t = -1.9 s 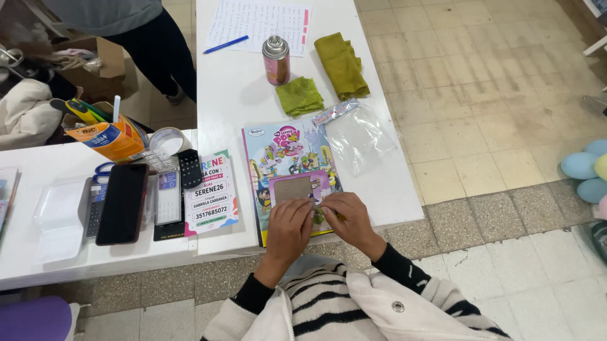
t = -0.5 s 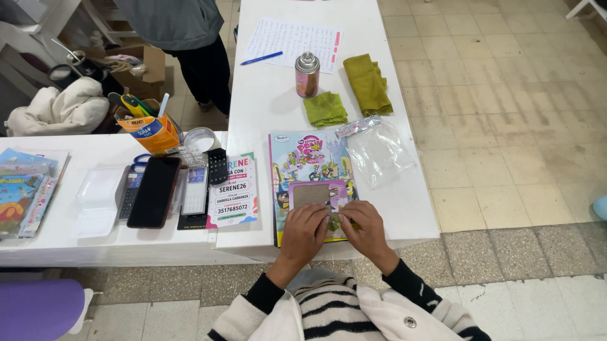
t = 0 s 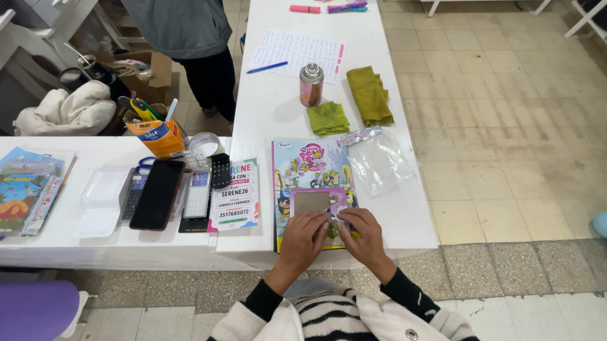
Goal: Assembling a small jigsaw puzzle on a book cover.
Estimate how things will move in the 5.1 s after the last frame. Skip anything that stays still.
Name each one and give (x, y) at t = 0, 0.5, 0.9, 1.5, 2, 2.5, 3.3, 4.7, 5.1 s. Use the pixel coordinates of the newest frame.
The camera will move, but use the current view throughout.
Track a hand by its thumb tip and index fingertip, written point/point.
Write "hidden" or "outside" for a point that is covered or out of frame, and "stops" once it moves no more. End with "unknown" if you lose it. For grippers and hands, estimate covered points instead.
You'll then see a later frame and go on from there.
left hand: (325, 226)/(325, 216) (322, 226)/(321, 214) (325, 225)/(323, 213) (330, 224)/(324, 213) (318, 216)/(317, 210) (303, 216)/(297, 231) (305, 214)/(302, 210) (299, 197)/(292, 190) (289, 196)/(284, 187)
right hand: (339, 226)/(341, 216) (344, 224)/(345, 210) (344, 223)/(344, 213) (351, 224)/(348, 213) (352, 221)/(354, 220) (351, 222)/(363, 231) (328, 201)/(333, 185) (316, 195)/(313, 179) (325, 187)/(320, 163)

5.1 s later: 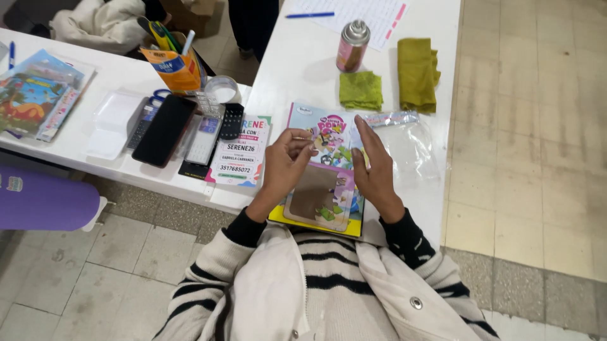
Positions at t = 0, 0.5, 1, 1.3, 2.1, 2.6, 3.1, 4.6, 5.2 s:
orange, white and dark patterned puzzle piece: (310, 144) (327, 141) (326, 158) (324, 159) (323, 184) (326, 188) (330, 192) (335, 194) (333, 199)
left hand: (312, 147)/(309, 136) (324, 153)/(321, 142) (324, 160)/(328, 152) (319, 164)/(324, 134) (320, 184)/(321, 180) (324, 191)/(325, 187) (328, 192)/(328, 188) (323, 216)/(330, 205) (307, 195)/(329, 188)
right hand: (355, 151)/(359, 122) (341, 151)/(336, 135) (343, 150)/(337, 131) (365, 151)/(368, 125) (387, 177)/(396, 147) (359, 202)/(359, 177) (341, 215)/(340, 205) (351, 224)/(352, 206) (351, 227)/(354, 211)

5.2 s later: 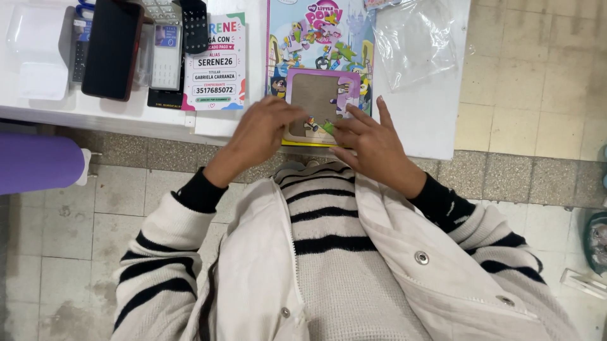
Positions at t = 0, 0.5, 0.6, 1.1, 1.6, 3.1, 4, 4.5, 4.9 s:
pale blue puzzle piece: hidden hidden hidden hidden hidden (285, 44) (300, 49) (304, 42) (298, 54)
left hand: (280, 127)/(304, 113) (291, 125)/(301, 115) (292, 124)/(301, 115) (307, 93)/(315, 81) (289, 56)/(294, 28) (288, 51)/(285, 35) (293, 48)/(297, 41) (295, 46)/(291, 29) (296, 49)/(293, 37)
right hand: (335, 155)/(337, 136) (346, 134)/(342, 116) (349, 129)/(345, 114) (347, 87)/(330, 61) (329, 41)/(331, 17) (321, 55)/(318, 40) (307, 51)/(302, 35) (302, 54)/(298, 24) (303, 50)/(302, 41)

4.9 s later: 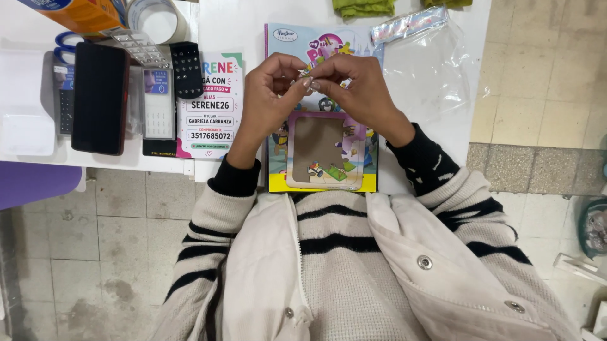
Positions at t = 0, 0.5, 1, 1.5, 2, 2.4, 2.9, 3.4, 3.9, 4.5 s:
pale blue puzzle piece: (309, 85) (308, 136) (299, 157) (299, 155) (327, 146) (327, 145) (328, 139) (324, 141) stops
left hand: (307, 80)/(304, 68) (303, 134)/(298, 131) (297, 155)/(291, 152) (296, 151)/(292, 149) (318, 154)/(318, 143) (320, 147)/(317, 145) (313, 172)/(321, 162) (314, 177)/(319, 164) (313, 173)/(317, 158) (312, 173)/(316, 156)
right hand: (314, 82)/(313, 73) (332, 135)/(323, 114) (320, 176)/(316, 166) (320, 172)/(317, 164) (335, 151)/(329, 128) (338, 148)/(327, 124) (344, 139)/(330, 127) (334, 138)/(331, 131) (330, 139)/(326, 133) (328, 142)/(327, 131)

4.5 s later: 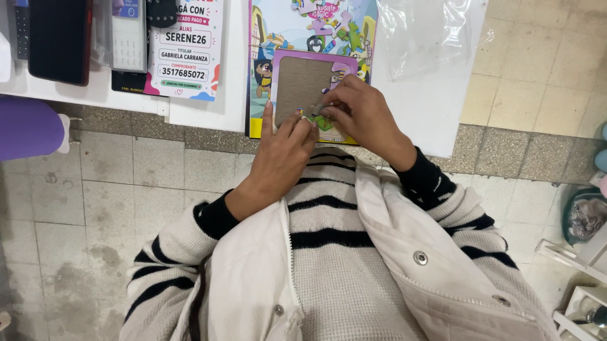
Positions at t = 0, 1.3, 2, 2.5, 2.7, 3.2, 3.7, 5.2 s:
lilac puzzle piece: hidden hidden hidden hidden hidden hidden outside (337, 61)
left hand: (307, 144)/(312, 126) (313, 109)/(316, 102) (313, 5)/outside (315, 16)/outside (319, 13)/outside (312, 12)/outside (321, 7)/outside (330, 57)/(327, 54)
right hand: (326, 111)/(326, 99) (344, 112)/(339, 98) (373, 15)/outside (349, 7)/outside outside (337, 4)/outside (339, 10)/outside (342, 93)/(341, 67)

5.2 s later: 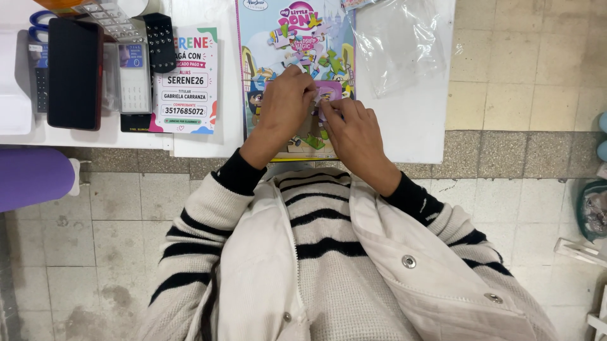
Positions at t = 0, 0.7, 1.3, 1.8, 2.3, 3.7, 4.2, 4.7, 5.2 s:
lilac and white puzzle piece: hidden hidden hidden hidden hidden (310, 60) (324, 66) (319, 99) (316, 111)
left hand: (313, 93)/(310, 92) (309, 108)/(312, 95) (303, 119)/(310, 96) (308, 114)/(318, 95) (306, 116)/(318, 93) (304, 72)/(305, 45) (317, 64)/(317, 52) (309, 98)/(312, 93) (307, 113)/(318, 88)
right hand: (326, 125)/(322, 103) (333, 132)/(322, 105) (343, 123)/(336, 105) (344, 134)/(331, 111) (344, 128)/(333, 106) (321, 66)/(327, 51) (330, 70)/(333, 55) (338, 106)/(334, 93) (328, 112)/(324, 99)

